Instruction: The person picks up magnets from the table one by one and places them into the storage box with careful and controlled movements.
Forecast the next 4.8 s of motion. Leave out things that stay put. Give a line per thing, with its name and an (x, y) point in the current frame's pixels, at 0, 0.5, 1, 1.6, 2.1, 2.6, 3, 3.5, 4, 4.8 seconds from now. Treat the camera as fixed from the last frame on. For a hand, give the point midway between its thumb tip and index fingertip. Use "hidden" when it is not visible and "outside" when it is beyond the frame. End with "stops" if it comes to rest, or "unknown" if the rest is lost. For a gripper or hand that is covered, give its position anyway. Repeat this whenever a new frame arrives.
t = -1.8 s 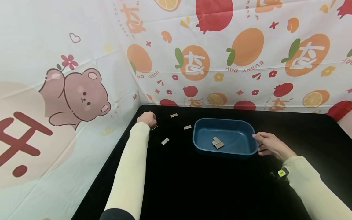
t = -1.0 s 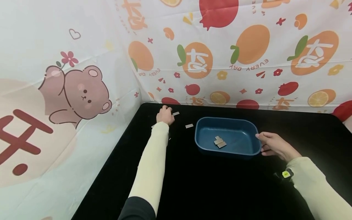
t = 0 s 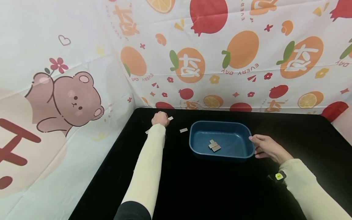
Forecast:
flat silver rectangular magnet: (171, 119) (170, 118) (169, 118) (167, 114) (175, 117) (184, 123) (187, 125) (196, 127) (204, 129) (208, 125)
left hand: (158, 121) (158, 122) (157, 121) (156, 117) (163, 120) (173, 126) (175, 126) (185, 128) (193, 129) (198, 124)

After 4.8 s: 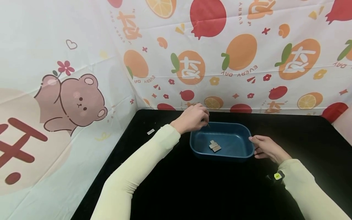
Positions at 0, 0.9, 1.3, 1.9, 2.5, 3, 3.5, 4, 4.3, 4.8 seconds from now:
flat silver rectangular magnet: (208, 125) (211, 131) (213, 136) hidden hidden hidden hidden hidden hidden hidden
left hand: (199, 124) (202, 129) (204, 132) (204, 136) (198, 131) (183, 126) (167, 123) (145, 123) (141, 125) (142, 129)

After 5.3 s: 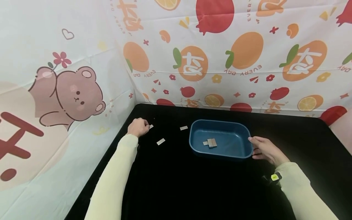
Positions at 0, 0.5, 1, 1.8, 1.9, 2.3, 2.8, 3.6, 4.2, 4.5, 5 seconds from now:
flat silver rectangular magnet: (151, 126) (150, 127) (151, 126) (151, 123) (150, 123) (154, 123) (169, 124) (185, 125) (196, 126) (200, 127) (202, 128)
left hand: (139, 127) (139, 128) (139, 130) (139, 126) (139, 127) (143, 126) (157, 126) (173, 125) (186, 126) (191, 126) (193, 128)

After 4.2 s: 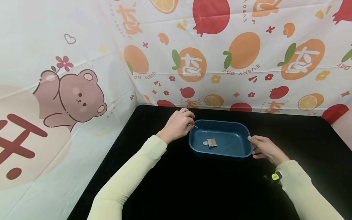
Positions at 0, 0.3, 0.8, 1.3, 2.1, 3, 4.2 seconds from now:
flat silver rectangular magnet: (195, 126) (198, 126) (201, 127) (200, 129) (205, 128) (213, 131) (216, 135)
left hand: (185, 126) (190, 126) (192, 127) (190, 130) (196, 129) (204, 130) (208, 134)

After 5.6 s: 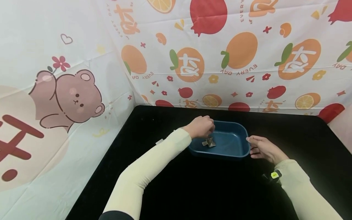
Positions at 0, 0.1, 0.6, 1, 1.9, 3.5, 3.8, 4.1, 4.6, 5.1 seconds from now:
flat silver rectangular magnet: (182, 128) (182, 128) (182, 128) (182, 128) (182, 128) (182, 128) (182, 128) (182, 128) (180, 128) (172, 128)
left hand: (203, 133) (201, 133) (194, 129) (185, 125) (159, 120) (171, 130) unknown

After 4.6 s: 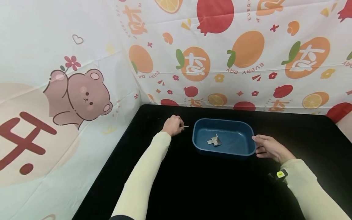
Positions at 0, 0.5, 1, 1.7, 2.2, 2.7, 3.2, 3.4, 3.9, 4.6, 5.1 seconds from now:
flat silver rectangular magnet: (185, 126) (178, 126) (179, 125) (187, 127) (189, 130) (194, 129) (198, 131) (200, 131) (206, 132) (209, 135) (211, 138)
left hand: (174, 129) (166, 128) (168, 127) (176, 129) (177, 131) (183, 130) (189, 131) (191, 131) (196, 131) (199, 135) (200, 136)

